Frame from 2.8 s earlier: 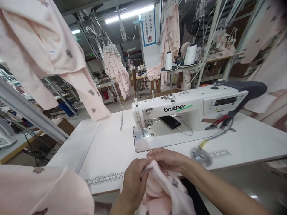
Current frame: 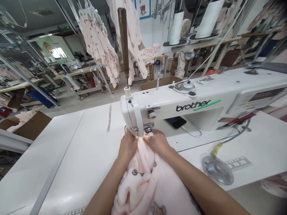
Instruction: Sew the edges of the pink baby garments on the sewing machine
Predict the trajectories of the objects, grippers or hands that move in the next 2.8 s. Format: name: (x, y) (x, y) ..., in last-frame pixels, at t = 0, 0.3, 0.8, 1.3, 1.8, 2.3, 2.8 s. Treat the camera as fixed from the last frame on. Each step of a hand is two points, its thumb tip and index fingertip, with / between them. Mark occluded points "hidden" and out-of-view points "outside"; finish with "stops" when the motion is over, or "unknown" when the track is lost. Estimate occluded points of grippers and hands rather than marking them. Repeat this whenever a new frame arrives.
pink fleece baby garment: (150, 182) (151, 184) (150, 191) (149, 191) (150, 189) stops
right hand: (147, 136)/(146, 137) (146, 134)/(146, 136) (145, 133)/(146, 135) (145, 131)/(145, 133) (144, 132)/(145, 136) (148, 131)/(146, 133) (148, 131)/(147, 133)

